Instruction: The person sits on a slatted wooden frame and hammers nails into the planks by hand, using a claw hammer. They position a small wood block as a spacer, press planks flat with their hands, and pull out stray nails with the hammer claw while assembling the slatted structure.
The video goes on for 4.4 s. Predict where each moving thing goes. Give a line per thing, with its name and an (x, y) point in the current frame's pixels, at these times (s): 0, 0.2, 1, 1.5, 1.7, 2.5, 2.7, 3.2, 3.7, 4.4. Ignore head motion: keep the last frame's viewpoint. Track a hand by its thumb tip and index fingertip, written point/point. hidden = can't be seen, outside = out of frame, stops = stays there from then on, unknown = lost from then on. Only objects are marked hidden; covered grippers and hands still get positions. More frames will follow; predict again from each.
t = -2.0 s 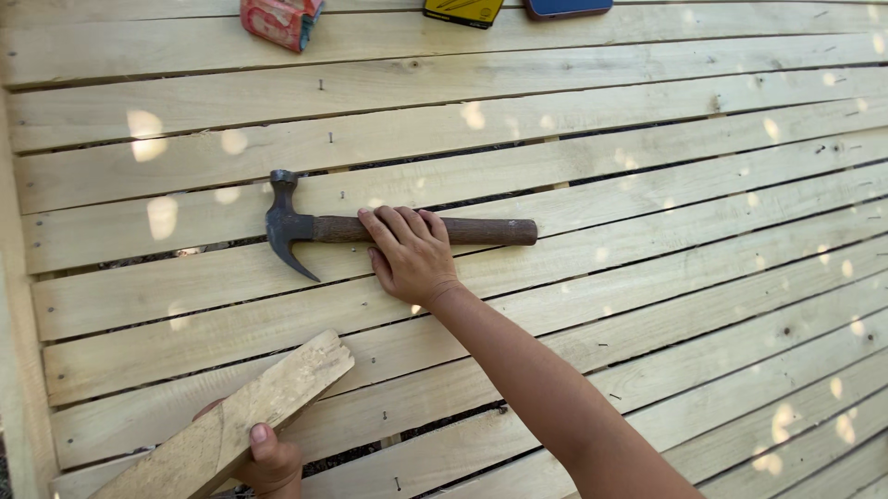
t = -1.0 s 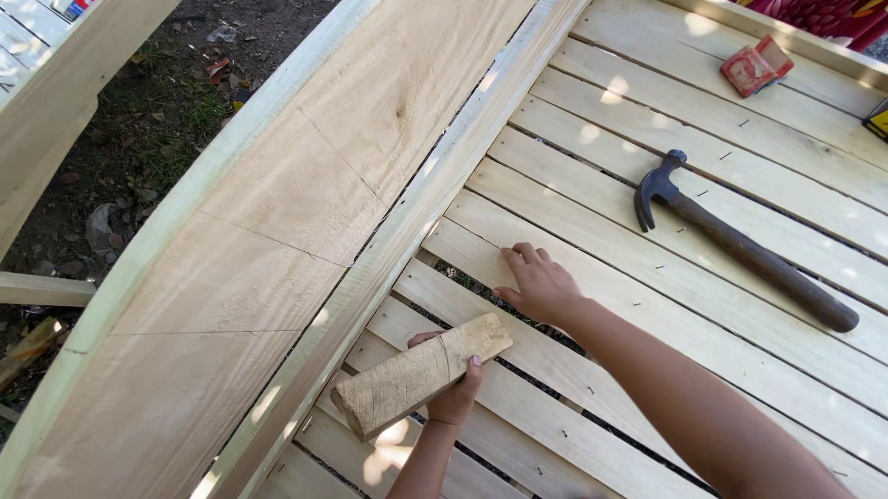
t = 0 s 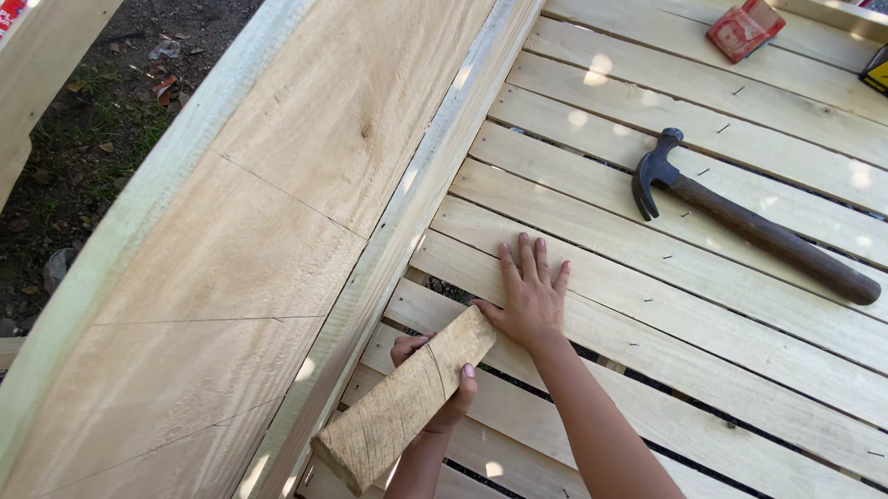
small wood block: (407, 398) (400, 389) (407, 338) (444, 324) (439, 326) (415, 375) (404, 394) (391, 388) (389, 374) (384, 374)
left hand: (469, 367)/(424, 343) (467, 354)/(422, 331) (469, 329)/(426, 303) (485, 327)/(438, 301) (484, 325)/(439, 298) (470, 354)/(436, 330) (461, 356)/(421, 342) (445, 338)/(400, 327) (444, 323)/(399, 316) (445, 318)/(397, 310)
right hand: (476, 305)/(507, 247) (477, 299)/(500, 252) (519, 343)/(573, 305) (507, 356)/(564, 318) (506, 356)/(563, 317) (524, 335)/(560, 292) (493, 321)/(529, 269) (463, 293)/(489, 250) stops

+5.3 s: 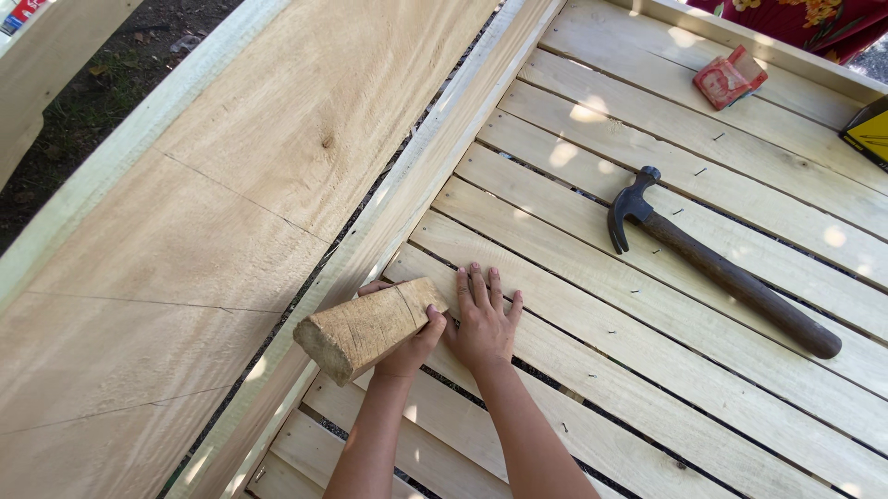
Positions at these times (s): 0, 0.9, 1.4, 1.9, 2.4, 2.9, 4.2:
claw hammer with wooden handle: (710, 263) (710, 263) (710, 263) (700, 272) (575, 275) (454, 286) (473, 336)
small wood block: (372, 326) (459, 253) (486, 235) (381, 307) (370, 336) (380, 330) (349, 361)
left hand: (436, 308)/(392, 284) (473, 279)/(435, 248) (480, 275)/(449, 241) (444, 290)/(407, 260) (431, 308)/(386, 288) (431, 308)/(396, 289) (408, 326)/(367, 309)
right hand: (438, 312)/(463, 266) (493, 304)/(488, 273) (620, 238)/(655, 194) (646, 252)/(673, 228) (551, 258)/(557, 265) (449, 291)/(470, 288) (465, 336)/(483, 323)

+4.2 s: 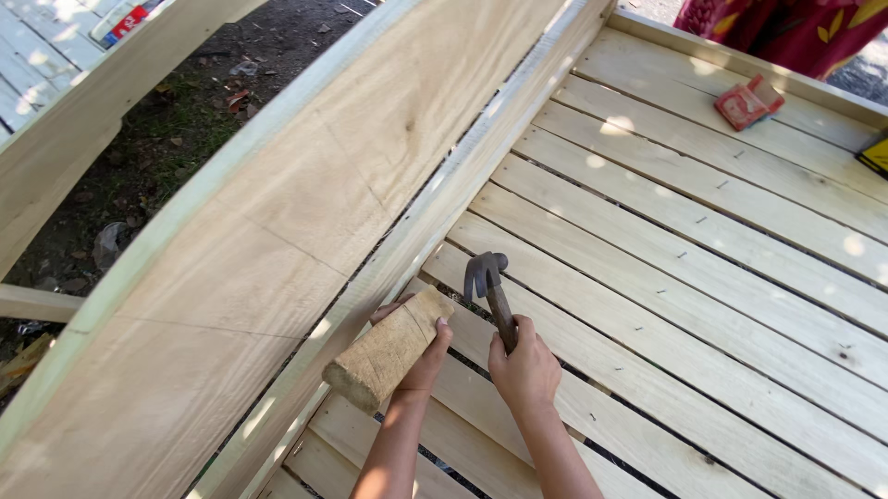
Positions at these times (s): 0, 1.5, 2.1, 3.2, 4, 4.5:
claw hammer with wooden handle: (506, 327) (579, 299) (568, 306) (467, 438) (465, 466) (480, 452)
small wood block: (388, 348) (396, 355) (390, 361) (396, 326) (389, 346) (394, 339)
left hand: (444, 318)/(406, 301) (453, 341)/(406, 318) (448, 325)/(384, 310) (454, 308)/(414, 300) (442, 303)/(396, 287) (412, 351)/(390, 330)
right hand: (496, 333)/(513, 322) (557, 298)/(566, 266) (539, 297)/(564, 301) (454, 470)/(481, 421) outside/(482, 469) (439, 483)/(482, 448)

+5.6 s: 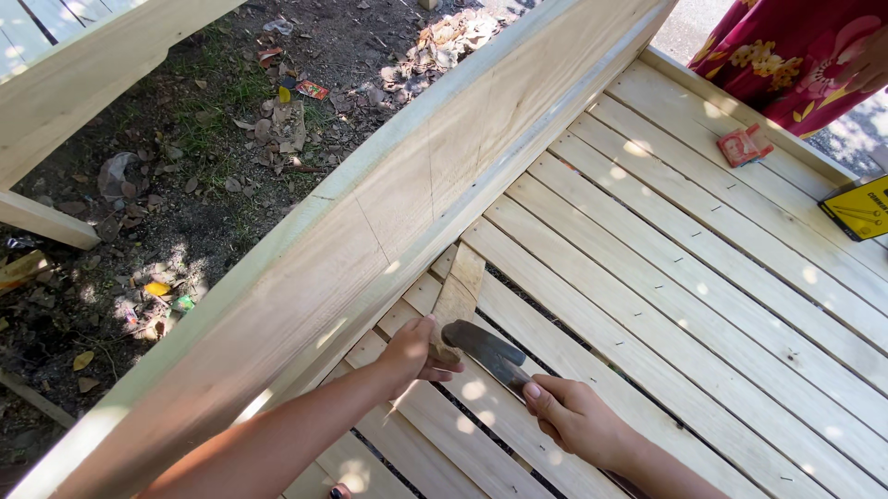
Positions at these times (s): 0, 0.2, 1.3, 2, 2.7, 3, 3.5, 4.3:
claw hammer with wooden handle: (527, 390) (531, 402) (649, 288) (637, 297) stops
small wood block: (455, 305) (452, 310) (444, 381) (442, 423) stops
long pale wooden slat: (617, 358) (617, 358) (617, 358) (631, 360) (619, 356) (624, 362) (624, 366) (666, 391)
left hand: (428, 321)/(441, 333) (422, 331)/(436, 341) (382, 391)/(400, 363) (504, 304)/(514, 275) (512, 303)/(515, 269) (510, 302)/(513, 268) (503, 306)/(506, 273) (483, 319)/(491, 287)
right hand: (524, 382)/(535, 417) (523, 391)/(533, 428) (624, 276)/(635, 253) (510, 306)/(549, 280) (513, 316)/(545, 291) (511, 317)/(543, 291) (507, 321)/(538, 294) (522, 312)/(555, 285)

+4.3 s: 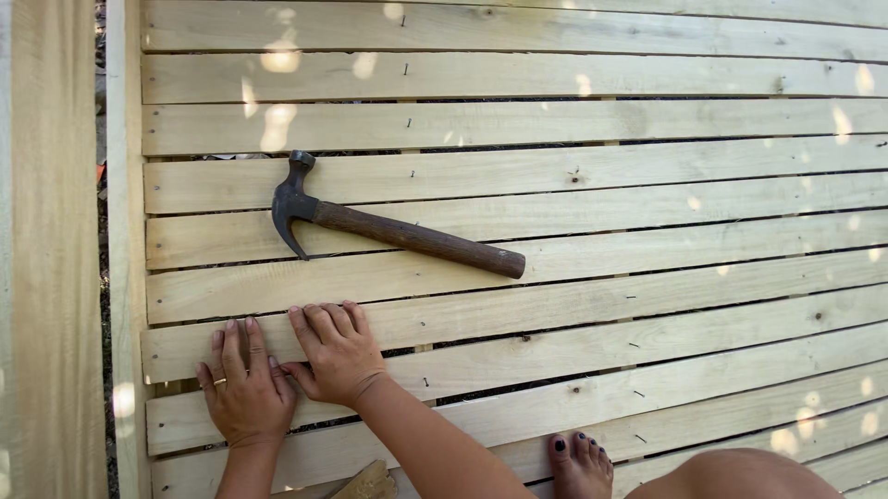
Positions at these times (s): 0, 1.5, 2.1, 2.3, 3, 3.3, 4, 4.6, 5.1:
claw hammer with wooden handle: (393, 231) (393, 231) (393, 231) (393, 231) (393, 231) (393, 231) (389, 204) (239, 327) (227, 330)
long pale wooden slat: (465, 313) (435, 298) (428, 296) (429, 296) (430, 301) (431, 301) (422, 290) stops
left hand: (273, 359)/(249, 321) (284, 323)/(258, 286) (254, 323)/(222, 293) (253, 323)/(224, 292) (256, 329)/(225, 299) (262, 331)/(229, 299) (254, 301)/(219, 277) (252, 321)/(223, 295) (254, 319)/(228, 299)
right hand: (276, 356)/(284, 295) (296, 332)/(297, 281) (256, 314)/(223, 284) (257, 314)/(227, 285) (261, 323)/(226, 289) (270, 332)/(238, 295) (356, 211)/(386, 192) (240, 322)/(272, 311) (226, 324)/(263, 314)

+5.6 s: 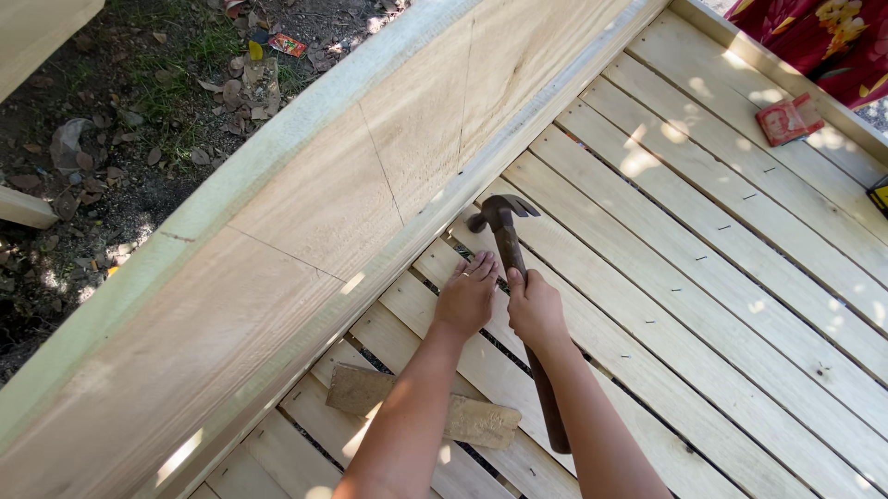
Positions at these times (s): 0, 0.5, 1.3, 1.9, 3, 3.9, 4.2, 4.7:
claw hammer with wooden handle: (522, 298) (501, 297) (526, 296) (600, 286) (667, 280) stops
long pale wooden slat: (631, 370) (647, 392) stops
left hand: (498, 281)/(499, 258) (447, 287)/(445, 269) (433, 281)/(427, 254) (477, 295)/(478, 269) (495, 328)/(497, 285) (474, 340)/(479, 305) (477, 342)/(483, 303) (494, 332)/(503, 292)
right hand: (511, 270)/(519, 290) (485, 271)/(501, 287) (517, 275)/(525, 295) (582, 282)/(597, 284) (531, 337)/(564, 309) (551, 337)/(583, 303) (549, 339)/(581, 305) (536, 335)/(567, 305)

